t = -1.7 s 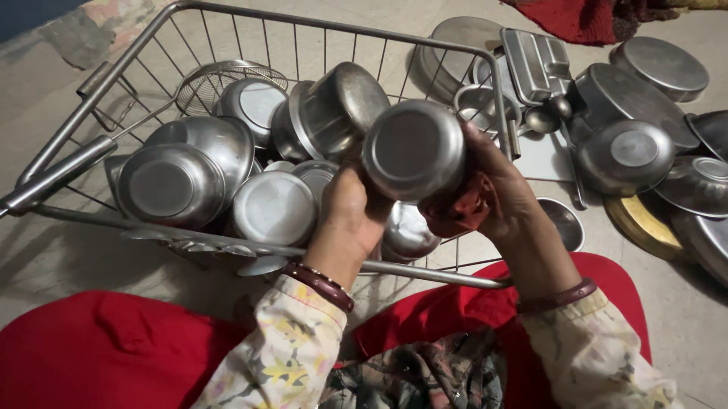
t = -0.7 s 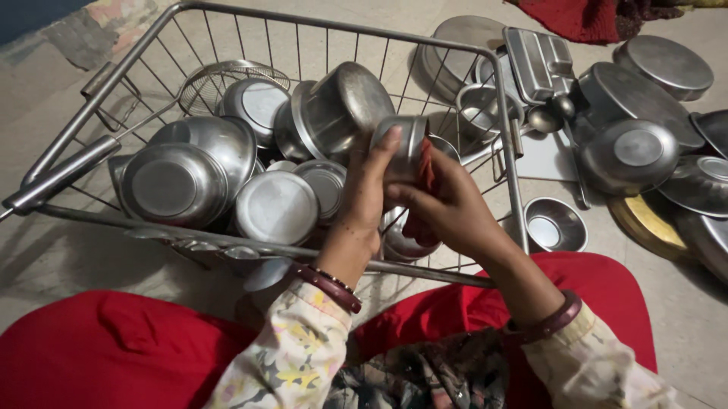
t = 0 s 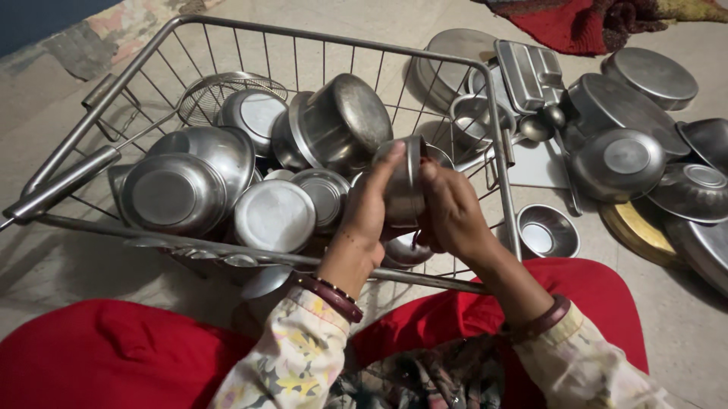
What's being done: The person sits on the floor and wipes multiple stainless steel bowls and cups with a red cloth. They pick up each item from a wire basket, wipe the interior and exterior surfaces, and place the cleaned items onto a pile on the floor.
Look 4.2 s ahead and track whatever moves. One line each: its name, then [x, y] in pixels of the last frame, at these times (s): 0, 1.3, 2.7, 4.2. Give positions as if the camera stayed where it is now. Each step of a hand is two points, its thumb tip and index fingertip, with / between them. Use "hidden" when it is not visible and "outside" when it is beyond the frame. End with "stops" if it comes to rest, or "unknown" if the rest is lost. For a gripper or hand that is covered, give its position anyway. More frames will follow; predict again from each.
red wiping cloth: [428, 199] [430, 165] [415, 216] [431, 169]
right hand: [427, 164]/[410, 190] [398, 205]/[420, 136] [398, 224]/[383, 198] [409, 169]/[401, 159]

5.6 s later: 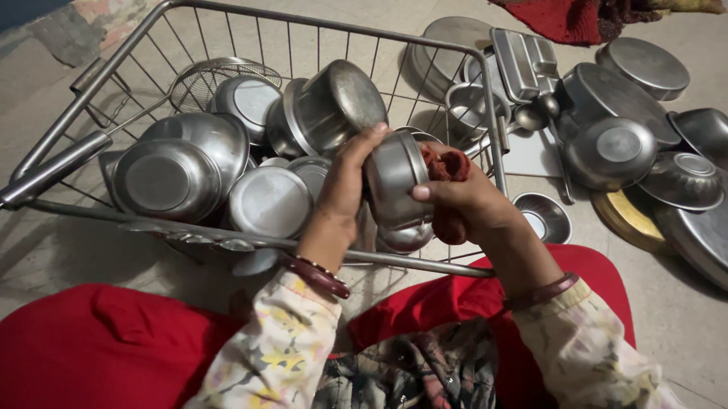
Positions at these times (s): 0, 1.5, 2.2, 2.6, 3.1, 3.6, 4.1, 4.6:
straight-sided steel cup: [397, 180] [393, 174] [397, 171] [420, 146] [427, 111] [398, 141] [412, 171] [416, 163]
red wiping cloth: [445, 176] [412, 151] [433, 146] [450, 187] [446, 188] [447, 197] [441, 170] [409, 212]
left hand: [376, 126]/[396, 136] [375, 127]/[396, 159] [398, 141]/[377, 172] [394, 137]/[387, 160] [430, 157]/[423, 138] [350, 148]/[375, 138] [419, 154]/[415, 142] [394, 143]/[390, 163]
right hand: [417, 193]/[397, 154] [400, 150]/[400, 131] [428, 140]/[424, 127] [465, 133]/[429, 143] [450, 147]/[421, 158] [456, 131]/[420, 147] [415, 160]/[411, 158] [403, 235]/[398, 208]

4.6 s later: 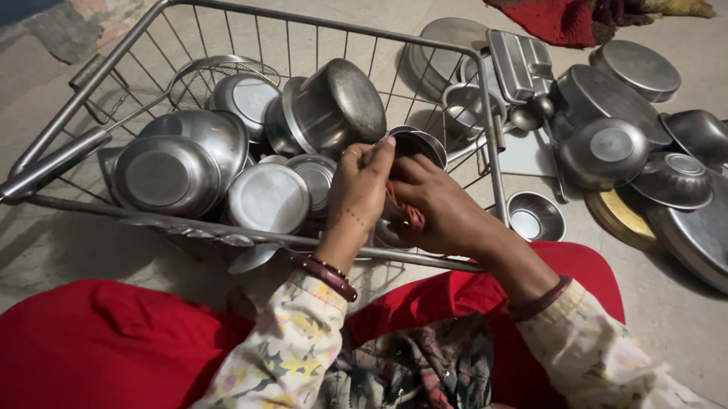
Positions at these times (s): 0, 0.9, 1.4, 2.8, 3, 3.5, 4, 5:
straight-sided steel cup: [413, 159] [409, 147] [415, 145] [425, 145] [447, 134] [441, 131] stops
red wiping cloth: [406, 208] [405, 188] [412, 195] [532, 137] [556, 155] [550, 159] [544, 162] [399, 166]
small flared steel bowl: [533, 219] [533, 219] [533, 219] [533, 219] [533, 219] [538, 185] [542, 155] [402, 137]
left hand: [391, 139]/[386, 159] [394, 140]/[384, 117] [404, 140]/[391, 113] [416, 120]/[393, 112] [449, 118]/[419, 99] [558, 154]/[557, 127] [511, 133]/[501, 119] [401, 114]/[411, 121]
right hand: [400, 231]/[395, 204] [379, 200]/[376, 172] [394, 205]/[396, 189] [523, 119]/[519, 121] [535, 140]/[538, 148] [491, 201]/[504, 190] [541, 156]/[551, 139] [384, 200]/[399, 147]

